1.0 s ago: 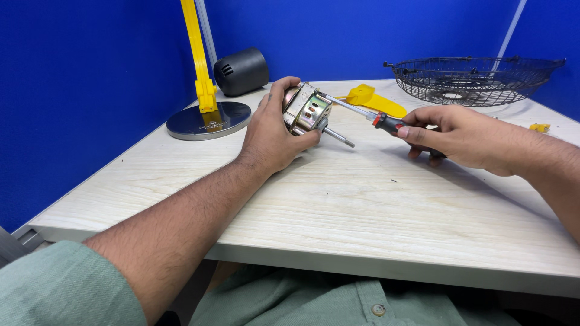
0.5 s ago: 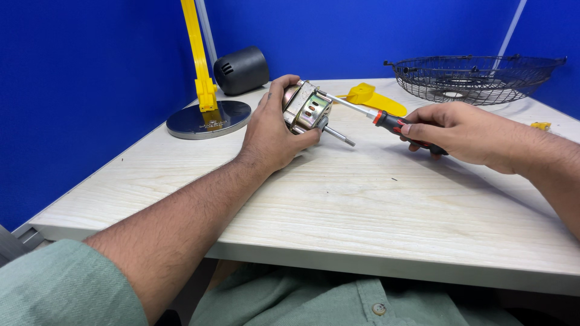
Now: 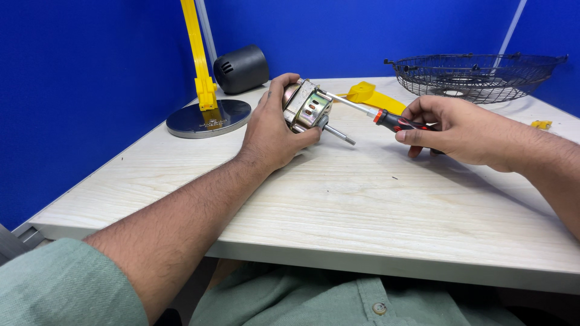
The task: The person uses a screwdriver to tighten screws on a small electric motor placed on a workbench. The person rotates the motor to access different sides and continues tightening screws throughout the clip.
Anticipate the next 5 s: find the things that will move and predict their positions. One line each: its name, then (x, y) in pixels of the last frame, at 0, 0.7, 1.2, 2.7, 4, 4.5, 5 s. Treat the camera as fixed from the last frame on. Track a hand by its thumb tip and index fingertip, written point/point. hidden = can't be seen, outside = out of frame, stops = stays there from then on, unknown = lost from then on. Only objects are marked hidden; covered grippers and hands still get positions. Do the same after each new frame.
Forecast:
right hand: (395, 133)/(404, 131) (395, 138)/(403, 135) (396, 138)/(398, 130) (391, 122)/(386, 117) (382, 134)/(389, 128) (381, 138)/(392, 131) (381, 131)/(389, 138)

